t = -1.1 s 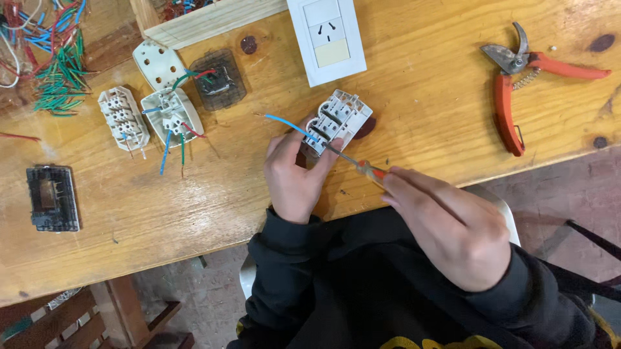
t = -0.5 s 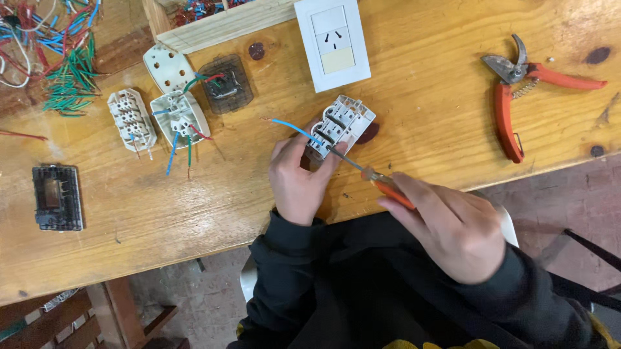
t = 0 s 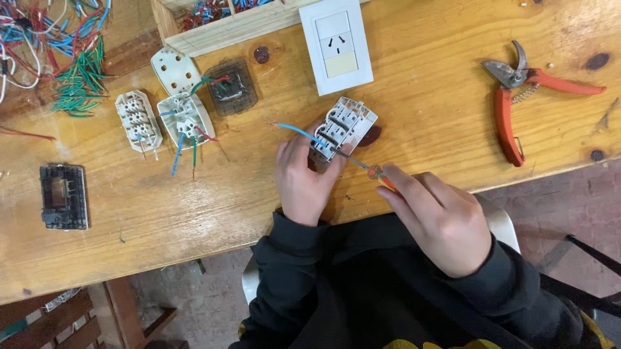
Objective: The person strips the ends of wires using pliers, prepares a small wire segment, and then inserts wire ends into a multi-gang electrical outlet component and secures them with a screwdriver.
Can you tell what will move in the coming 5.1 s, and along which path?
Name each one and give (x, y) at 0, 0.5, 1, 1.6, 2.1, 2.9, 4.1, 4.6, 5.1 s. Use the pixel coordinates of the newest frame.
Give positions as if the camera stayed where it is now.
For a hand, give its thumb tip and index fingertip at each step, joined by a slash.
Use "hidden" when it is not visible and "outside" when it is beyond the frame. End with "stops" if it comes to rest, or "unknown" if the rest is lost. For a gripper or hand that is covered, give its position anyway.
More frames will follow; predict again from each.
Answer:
left hand: (345, 146)/(322, 124) (348, 144)/(320, 119) (349, 144)/(322, 121) (357, 140)/(322, 118) (354, 139)/(323, 118) stops
right hand: (384, 188)/(390, 168) (392, 188)/(412, 143) (398, 184)/(432, 208) (388, 192)/(402, 168) (390, 195)/(399, 174) (402, 168)/(413, 186) (395, 190)/(410, 173) (381, 199)/(392, 175) (373, 175)/(385, 163)

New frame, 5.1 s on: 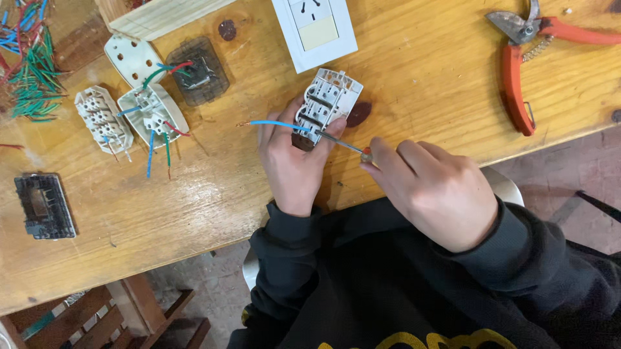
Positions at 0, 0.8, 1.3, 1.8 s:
orange-handled screwdriver: (364, 153) (356, 151) (360, 152) (347, 152)
right hand: (366, 161)/(378, 146) (362, 157)/(369, 143) (359, 167)/(372, 137) (355, 164)/(359, 156)

